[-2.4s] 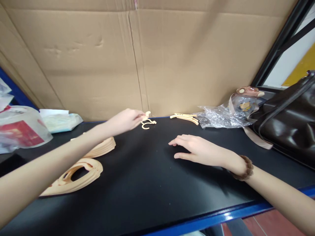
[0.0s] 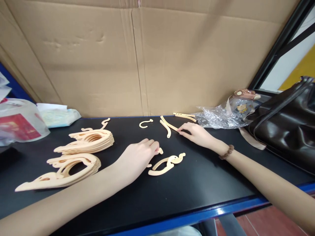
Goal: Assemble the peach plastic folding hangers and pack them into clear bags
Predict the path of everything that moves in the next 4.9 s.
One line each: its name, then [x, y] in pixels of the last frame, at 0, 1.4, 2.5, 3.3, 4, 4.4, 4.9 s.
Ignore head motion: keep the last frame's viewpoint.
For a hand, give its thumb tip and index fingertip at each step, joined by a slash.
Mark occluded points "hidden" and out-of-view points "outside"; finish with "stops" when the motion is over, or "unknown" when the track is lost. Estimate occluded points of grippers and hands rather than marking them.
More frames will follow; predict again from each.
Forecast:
curved peach hanger arm: [170, 125] [165, 125] [158, 137] [159, 136] [154, 139] [151, 133] [150, 134]
curved peach hanger arm: [166, 128] [163, 128] [159, 141] [161, 141] [162, 138] [167, 135] [176, 129]
left hand: [155, 150]/[153, 155] [163, 154]/[164, 146] [149, 141]/[152, 135] [148, 142]/[150, 139] [147, 141]/[145, 141] [145, 142]/[141, 143] [148, 143]/[145, 146]
right hand: [181, 132]/[177, 133] [171, 146]/[166, 136] [173, 143]/[169, 142] [174, 142]/[171, 139] [175, 138]/[174, 138] [179, 134]/[178, 135] [184, 135]/[185, 134]

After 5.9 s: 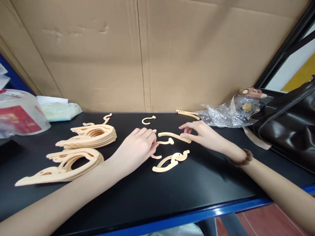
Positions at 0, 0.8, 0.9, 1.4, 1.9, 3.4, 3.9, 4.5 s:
peach hanger hook: [160, 144] [182, 120] [183, 119] [186, 119] [174, 123] [167, 132] stops
curved peach hanger arm: [153, 132] [148, 134] [148, 134] [150, 128] [155, 138] [128, 149] stops
left hand: [157, 143]/[153, 145] [147, 135]/[144, 131] [146, 138]/[145, 133] [146, 132]/[145, 140] [158, 141]/[159, 146] [164, 149]/[153, 156] [163, 151]/[154, 156] [164, 150]/[154, 153]
right hand: [181, 135]/[178, 130] [187, 125]/[182, 119] [186, 126]/[182, 119] [184, 129]/[184, 127] [172, 133]/[171, 124] [164, 144]/[166, 136] [163, 145]/[166, 136] [164, 144]/[170, 139]

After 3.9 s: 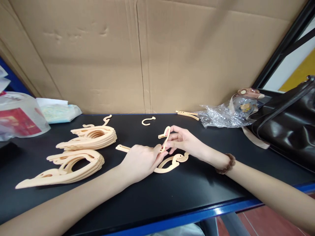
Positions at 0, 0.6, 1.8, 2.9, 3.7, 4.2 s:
peach hanger hook: [168, 136] [168, 134] [153, 121] [162, 125] [166, 131] [159, 128]
curved peach hanger arm: [129, 150] [128, 152] [128, 148] [146, 148] [149, 153] [148, 149]
curved peach hanger arm: [163, 136] [163, 136] [167, 132] [169, 139] [169, 144] [168, 144]
left hand: [164, 152]/[155, 157] [164, 151]/[154, 153] [150, 134]/[152, 137] [161, 139]/[165, 138] [163, 146]/[165, 147] [160, 143]/[160, 145]
right hand: [164, 145]/[166, 137] [165, 145]/[171, 140] [174, 132]/[177, 139] [172, 140]/[172, 140] [172, 143]/[174, 144] [171, 141]/[174, 144]

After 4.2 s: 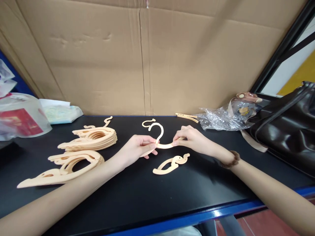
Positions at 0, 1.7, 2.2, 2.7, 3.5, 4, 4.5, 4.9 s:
peach hanger hook: [160, 130] [180, 130] [180, 130] [178, 130] [179, 130] [179, 130] [179, 130] [176, 129]
curved peach hanger arm: [149, 151] [169, 149] [169, 149] [169, 150] [168, 151] [165, 150] stops
curved peach hanger arm: [168, 146] [188, 140] [188, 140] hidden hidden [211, 144] [202, 144] [213, 144]
peach hanger end piece with clip: [169, 169] [169, 169] [169, 169] [169, 169] [166, 149] [163, 145] [158, 146] [155, 148]
right hand: [171, 143]/[175, 146] [189, 140]/[190, 137] [188, 142]/[188, 138] [183, 138]/[181, 135] [172, 144]/[179, 152] [170, 141]/[180, 151] [166, 145]/[170, 160] [170, 147]/[170, 149]

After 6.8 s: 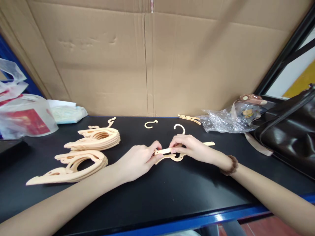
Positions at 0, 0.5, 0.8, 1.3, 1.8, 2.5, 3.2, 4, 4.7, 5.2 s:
peach hanger hook: [181, 127] [180, 125] [184, 125] [182, 129] [177, 131] [188, 124] [178, 133] [185, 128] [183, 131] [188, 128]
curved peach hanger arm: [166, 151] [166, 148] [166, 148] [166, 148] [165, 147] [166, 148] [166, 149] [166, 149] [167, 151] [165, 143]
curved peach hanger arm: [207, 144] [204, 141] [204, 140] [203, 141] [195, 133] [204, 140] [198, 135] [199, 138] [195, 136] [202, 139]
left hand: [162, 154]/[159, 154] [161, 151]/[159, 151] [161, 150]/[157, 150] [159, 151]/[158, 143] [161, 151]/[161, 139] [161, 149]/[159, 145] [161, 151]/[160, 145] [160, 150]/[154, 152] [156, 154]/[164, 140] [156, 141]/[158, 133]
right hand: [171, 151]/[172, 153] [170, 149]/[171, 150] [171, 147]/[172, 150] [171, 148]/[170, 151] [171, 147]/[169, 150] [171, 149]/[171, 150] [171, 149]/[168, 150] [170, 150]/[168, 152] [170, 151]/[166, 156] [170, 144]/[167, 146]

